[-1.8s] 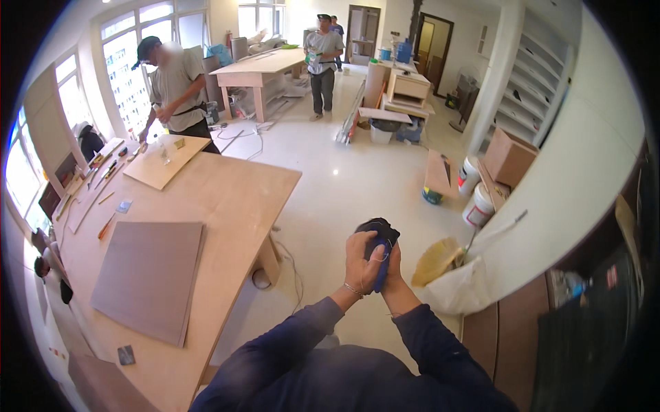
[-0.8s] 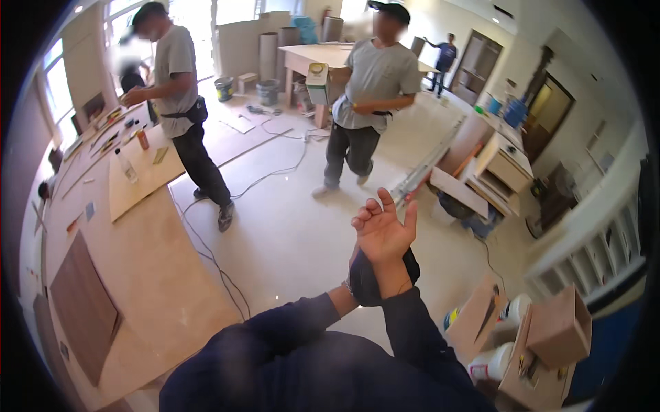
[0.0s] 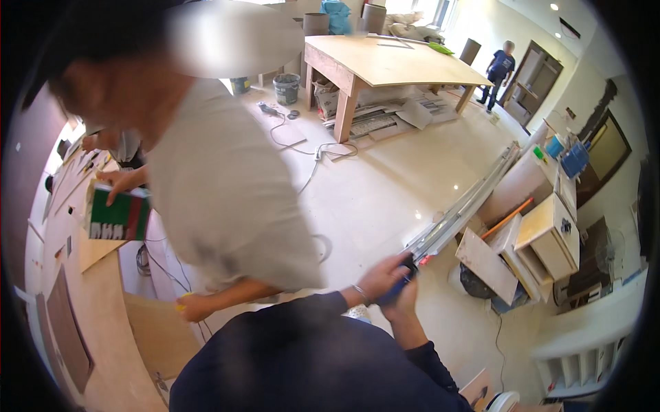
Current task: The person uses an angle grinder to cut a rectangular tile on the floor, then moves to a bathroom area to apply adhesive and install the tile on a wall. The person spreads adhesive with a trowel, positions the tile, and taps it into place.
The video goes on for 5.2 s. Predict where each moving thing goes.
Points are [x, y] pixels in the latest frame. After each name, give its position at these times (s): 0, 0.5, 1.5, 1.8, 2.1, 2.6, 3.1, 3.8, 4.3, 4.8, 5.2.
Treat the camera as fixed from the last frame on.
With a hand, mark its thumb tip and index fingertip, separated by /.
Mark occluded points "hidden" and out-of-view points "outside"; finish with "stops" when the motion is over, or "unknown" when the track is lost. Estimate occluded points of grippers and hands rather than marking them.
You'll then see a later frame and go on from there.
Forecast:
dark blue and black cloth: [400, 280] [340, 182] [292, 87] [256, 85] [245, 76] [250, 83] [249, 80] [235, 87] [296, 122] [333, 121] [333, 121]
left hand: [403, 270]/[403, 252] [326, 177]/[335, 173] [292, 78]/[289, 74] [248, 82]/[251, 87] [248, 79]/[255, 79] [252, 76]/[252, 79] [245, 76]/[253, 76] [236, 87]/[238, 89] [248, 100]/[250, 108] [236, 92]/[236, 95] [228, 100]/[228, 101]
right hand: [411, 265]/[390, 259] [342, 165]/[331, 176] [292, 85]/[286, 89] [257, 73]/[253, 80] [250, 80]/[247, 72] [249, 80]/[248, 86] [264, 59]/[256, 59] [244, 76]/[242, 84] [295, 115]/[300, 117] [292, 122]/[296, 119] [274, 118]/[279, 112]

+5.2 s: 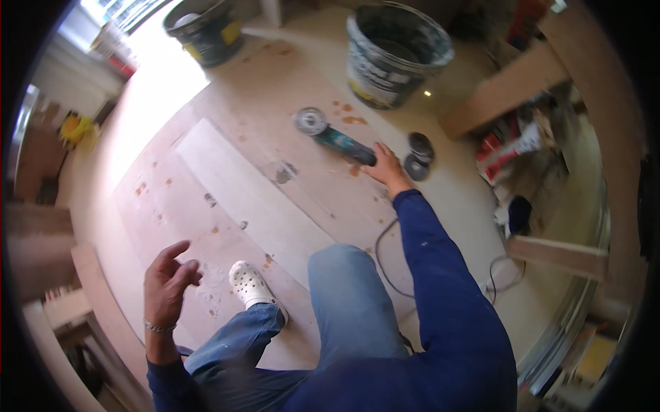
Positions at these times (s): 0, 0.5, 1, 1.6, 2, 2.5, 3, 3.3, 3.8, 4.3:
teal angle grinder: [338, 140] [326, 148] [325, 201] [384, 212] [350, 157] [342, 157] [345, 157] [345, 161] [333, 151] [270, 163]
left hand: [195, 266]/[190, 246] [252, 293]/[239, 272] [348, 264]/[339, 224] [232, 315]/[205, 284] [234, 326]/[208, 290] [232, 274]/[229, 230] [191, 208]/[195, 184] [205, 237]/[205, 217] [256, 286]/[245, 256] [285, 177]/[282, 169]
right hand: [364, 168]/[374, 143] [338, 166]/[344, 162] [348, 208]/[333, 212] [382, 234]/[385, 214] [359, 181]/[365, 156] [353, 180]/[367, 164] [360, 183]/[373, 168] [358, 184]/[371, 168] [338, 171]/[351, 162] [280, 194]/[281, 177]

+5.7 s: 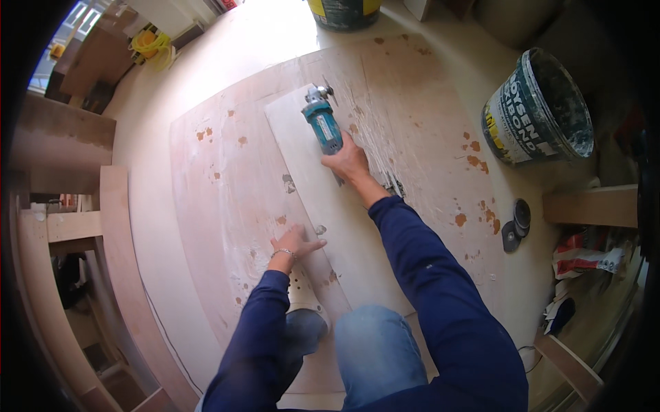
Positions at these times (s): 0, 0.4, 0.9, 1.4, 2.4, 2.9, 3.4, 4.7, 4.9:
teal angle grinder: [325, 126] [306, 100] [302, 99] [302, 98] [304, 99] stops
left hand: [323, 246]/[301, 229] [328, 259]/[303, 229] [333, 253]/[303, 228] [331, 253]/[303, 229] unknown
right hand: [327, 158]/[340, 132] [308, 129]/[322, 106] [305, 126]/[318, 105] [305, 126]/[319, 106] [305, 127]/[320, 105] stops

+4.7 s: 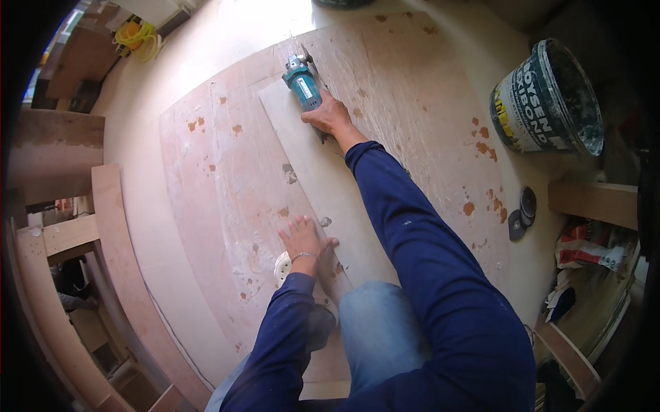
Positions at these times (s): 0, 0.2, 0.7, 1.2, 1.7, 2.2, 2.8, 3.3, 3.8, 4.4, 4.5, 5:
teal angle grinder: [304, 88] [302, 87] [300, 87] [305, 87] [305, 91] [306, 96] [309, 100] [310, 102] [311, 106] [312, 107] [313, 108] [315, 112]
right hand: [306, 118]/[323, 91] [304, 117]/[321, 91] [303, 116]/[319, 92] [307, 117]/[320, 96] [308, 122]/[324, 97] [309, 128]/[326, 99] [312, 132]/[328, 105] [314, 133]/[327, 109] [315, 139]/[331, 109] [317, 138]/[328, 116] [316, 140]/[329, 114] [318, 144]/[331, 117]

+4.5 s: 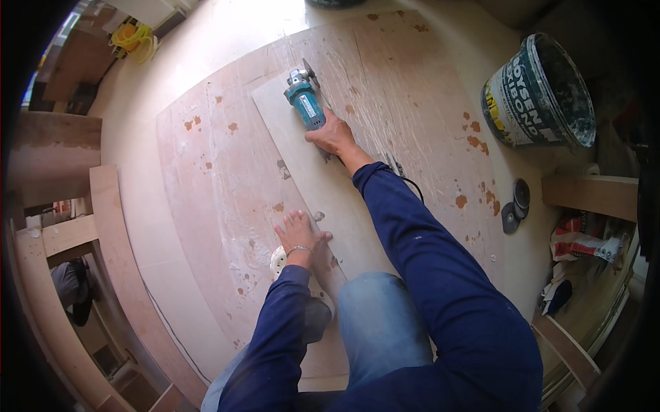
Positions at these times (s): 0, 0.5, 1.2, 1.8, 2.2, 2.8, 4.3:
teal angle grinder: [306, 105] [308, 109] [310, 114] [312, 116] [313, 120] [317, 124] [323, 139]
right hand: [310, 136]/[322, 111] [311, 140]/[324, 114] [313, 146]/[327, 118] [316, 149]/[329, 120] [319, 151]/[329, 127] [321, 158]/[334, 128] [328, 173]/[340, 143]

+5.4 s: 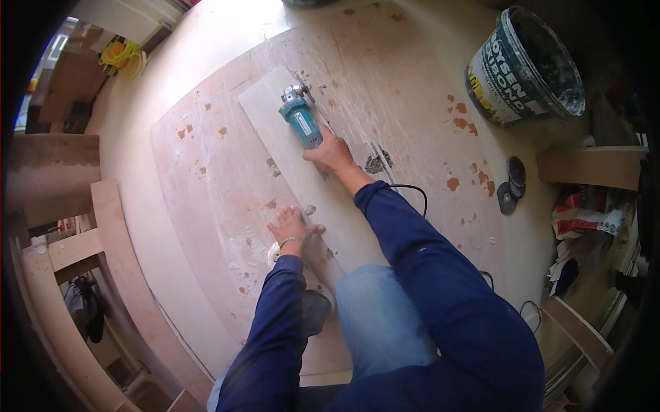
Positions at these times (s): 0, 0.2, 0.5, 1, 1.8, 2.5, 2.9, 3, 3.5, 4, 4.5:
teal angle grinder: [301, 122] [300, 125] [303, 131] [303, 128] [310, 138] [316, 146] [322, 157] [318, 148] [277, 81] [271, 81] [271, 85]
right hand: [309, 155]/[319, 129] [306, 157]/[318, 128] [310, 163]/[323, 130] [310, 161]/[322, 130] [316, 169]/[326, 138] [325, 178]/[335, 147] [330, 186]/[340, 156] [325, 179]/[334, 149] [281, 110]/[297, 83] [276, 109]/[291, 82] [276, 113]/[292, 85]

